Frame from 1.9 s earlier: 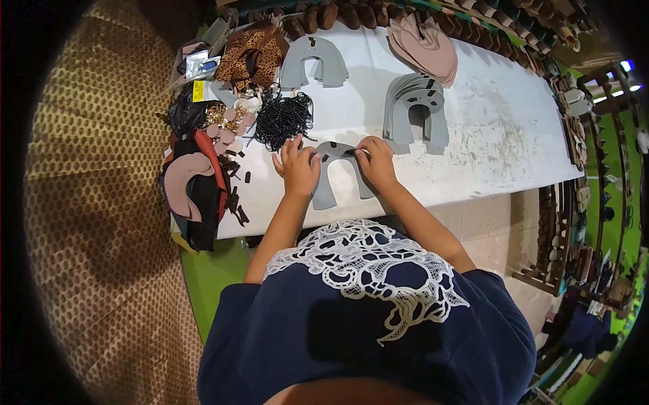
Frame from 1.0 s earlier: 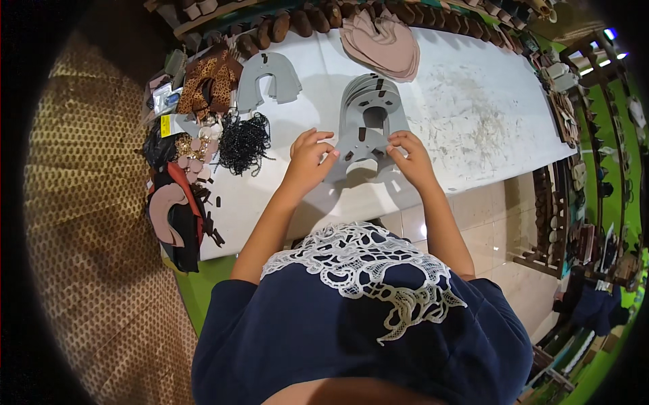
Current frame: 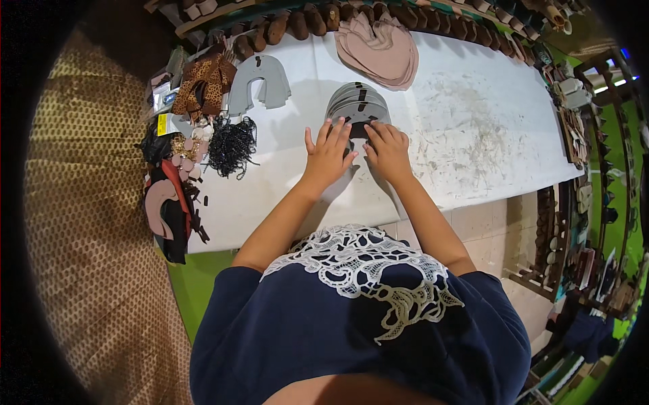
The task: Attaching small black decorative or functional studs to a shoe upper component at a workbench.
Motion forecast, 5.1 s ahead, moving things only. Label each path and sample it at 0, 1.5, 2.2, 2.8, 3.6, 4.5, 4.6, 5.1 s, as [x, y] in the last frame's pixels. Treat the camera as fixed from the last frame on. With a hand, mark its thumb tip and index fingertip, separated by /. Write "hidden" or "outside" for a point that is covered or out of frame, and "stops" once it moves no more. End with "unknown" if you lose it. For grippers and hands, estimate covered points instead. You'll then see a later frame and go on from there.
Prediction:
gray U-shaped shoe upper: [258, 70] [254, 70] [269, 138] [284, 174] stops
left hand: [354, 151]/[348, 127] [236, 112]/[239, 110] [259, 177]/[260, 173] [295, 203]/[284, 180] [294, 210]/[280, 189] [218, 229]/[216, 228] [215, 230]/[213, 229] [209, 229]/[207, 225]
right hand: [368, 146]/[369, 128] [296, 102]/[290, 96] [319, 172]/[314, 166] [304, 201]/[303, 181] [308, 210]/[306, 183] [236, 214]/[232, 209] [228, 216]/[222, 211] [215, 215]/[213, 210]

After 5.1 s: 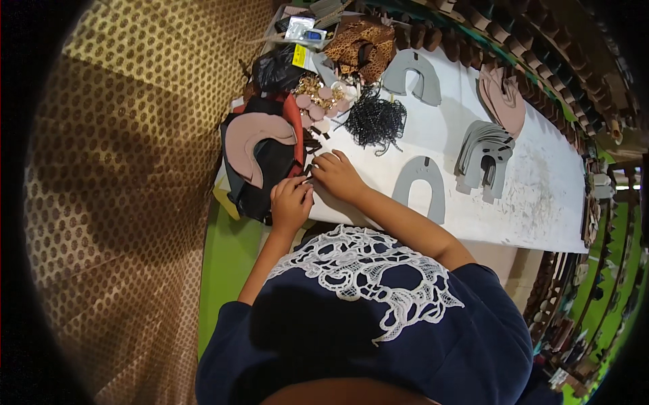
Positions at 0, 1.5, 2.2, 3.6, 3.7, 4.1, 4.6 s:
gray U-shaped shoe upper: [423, 170] [423, 170] [423, 172] [431, 183] [432, 187] [431, 181] [429, 180]
small black tab: [308, 179] [424, 180] [421, 177] hidden hidden hidden [432, 185]
left hand: [310, 191]/[309, 186] [408, 173]/[408, 154] [412, 177]/[406, 165] [423, 197]/[421, 178] [425, 196]/[419, 179] [418, 175]/[416, 172] [415, 171]/[413, 168]
right hand: [319, 179]/[317, 173] [426, 182]/[428, 181] [426, 180]/[428, 176] [431, 196]/[434, 191] [431, 198]/[434, 193] [432, 198]/[434, 192] [431, 196]/[433, 185]

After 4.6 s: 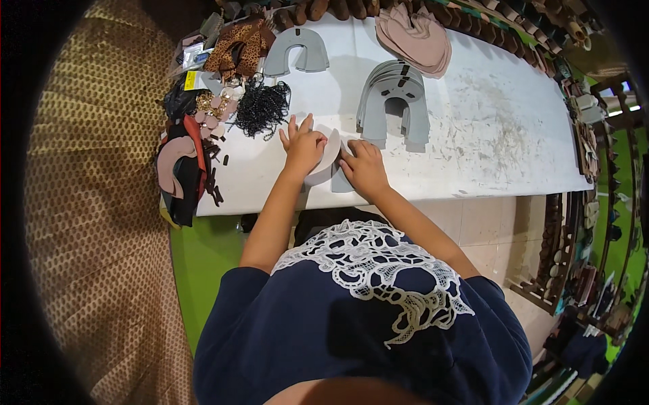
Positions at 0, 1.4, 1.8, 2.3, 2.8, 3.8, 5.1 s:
gray U-shaped shoe upper: [335, 148] [323, 141] [320, 140] [320, 138] [318, 139] stops
small black tab: [342, 152] [324, 145] stops
left hand: [324, 143]/[323, 142] [313, 138]/[309, 141] [320, 137]/[312, 140] [312, 132]/[307, 132] [319, 156]/[318, 141] [293, 146]/[284, 153] [251, 184]/[246, 178]
right hand: [343, 164]/[343, 152] [340, 162]/[332, 146] unknown

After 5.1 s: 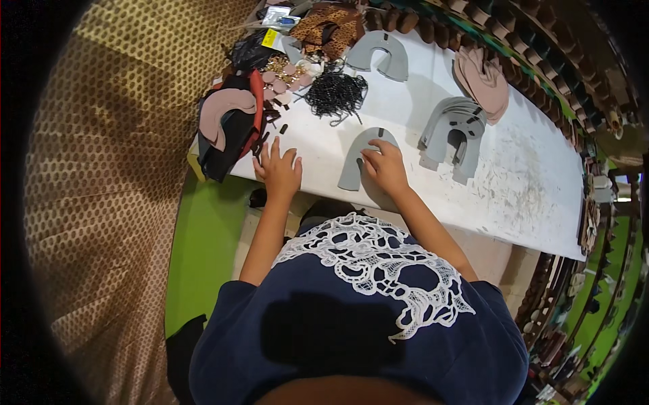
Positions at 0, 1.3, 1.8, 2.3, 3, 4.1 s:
small black tab: hidden [311, 135] [345, 160] [365, 149] hidden hidden
left hand: [297, 161]/[294, 153] [310, 141]/[308, 134] [346, 154]/[344, 152] [361, 150]/[360, 146] [360, 160]/[365, 151] [367, 171]/[366, 150]
right hand: [366, 160]/[365, 153] [317, 144]/[318, 140] [370, 155]/[372, 150] [389, 158]/[388, 156] [375, 143]/[383, 132] [368, 141]/[377, 141]

